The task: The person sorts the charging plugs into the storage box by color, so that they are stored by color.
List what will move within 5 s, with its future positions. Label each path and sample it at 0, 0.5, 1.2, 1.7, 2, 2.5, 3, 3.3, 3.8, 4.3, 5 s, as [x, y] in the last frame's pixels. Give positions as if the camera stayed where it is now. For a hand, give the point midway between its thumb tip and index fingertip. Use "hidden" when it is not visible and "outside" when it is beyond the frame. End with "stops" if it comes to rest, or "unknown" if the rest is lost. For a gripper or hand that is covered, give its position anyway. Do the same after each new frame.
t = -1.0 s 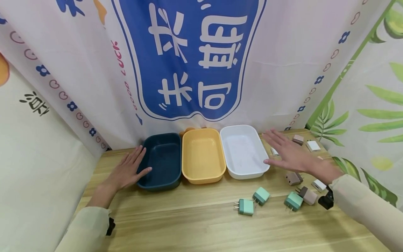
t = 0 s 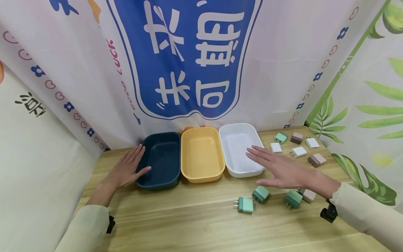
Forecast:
mint green charger plug: [246, 205] [246, 205] [246, 205] [246, 205] [246, 206] [245, 206] [242, 204] [241, 203] [234, 196] [225, 187] [208, 174]
right hand: [246, 167] [244, 182] [241, 200] [239, 206] [238, 206] [236, 207] [235, 206] [233, 204] [227, 196] [217, 190] [201, 177]

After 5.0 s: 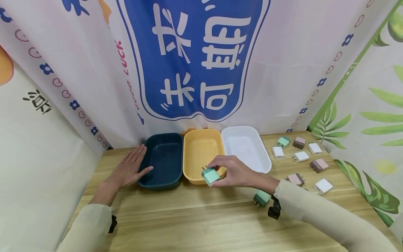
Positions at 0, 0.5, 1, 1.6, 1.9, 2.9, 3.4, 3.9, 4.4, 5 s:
mint green charger plug: [210, 176] [202, 167] [195, 161] [188, 152] [183, 152] [175, 149] [174, 148] [173, 155] stops
right hand: [203, 178] [195, 169] [188, 162] [181, 154] [176, 152] [167, 148] [166, 148] [168, 146] [171, 146] [178, 149]

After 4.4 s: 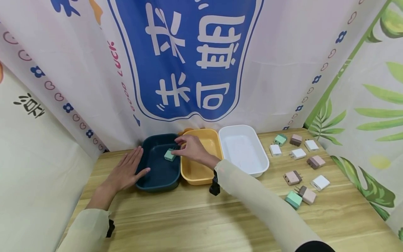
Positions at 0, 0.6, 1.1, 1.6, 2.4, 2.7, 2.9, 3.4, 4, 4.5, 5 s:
right hand: [167, 147] [175, 150] [181, 156] [189, 161] [209, 171] [215, 176] [220, 179] [233, 188] [245, 194] [252, 196] [252, 196]

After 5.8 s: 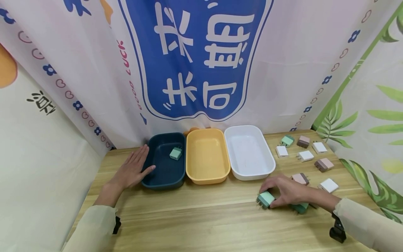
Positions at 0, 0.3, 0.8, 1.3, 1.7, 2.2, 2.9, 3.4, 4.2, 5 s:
mint green charger plug: [266, 200] [263, 201] [255, 206] [246, 207] [237, 205] [224, 195] [205, 181] [194, 170] [181, 160] [174, 158]
right hand: [257, 200] [255, 203] [248, 207] [239, 208] [231, 205] [218, 196] [199, 183] [187, 172] [174, 160] [168, 158]

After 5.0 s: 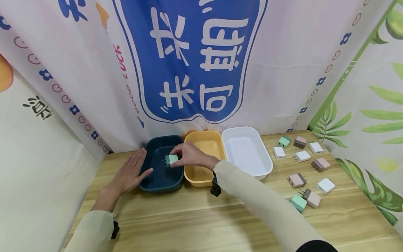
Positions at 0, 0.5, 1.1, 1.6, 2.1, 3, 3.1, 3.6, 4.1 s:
mint green charger plug: [172, 160] [171, 162] [173, 169] stops
right hand: [165, 161] [165, 163] [166, 161] [166, 161] [173, 162] [186, 166] [187, 167] [197, 172] [211, 175]

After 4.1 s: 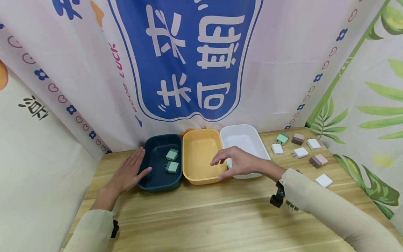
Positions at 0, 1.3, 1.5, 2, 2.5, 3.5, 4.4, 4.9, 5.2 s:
mint green charger plug: [292, 205] [292, 205] [292, 205] [292, 205] [292, 205] [293, 199] [286, 194] [279, 188] [270, 182]
right hand: [209, 173] [251, 187] [258, 188] [274, 192] [282, 196] [286, 202] [277, 197] [271, 191] [262, 185]

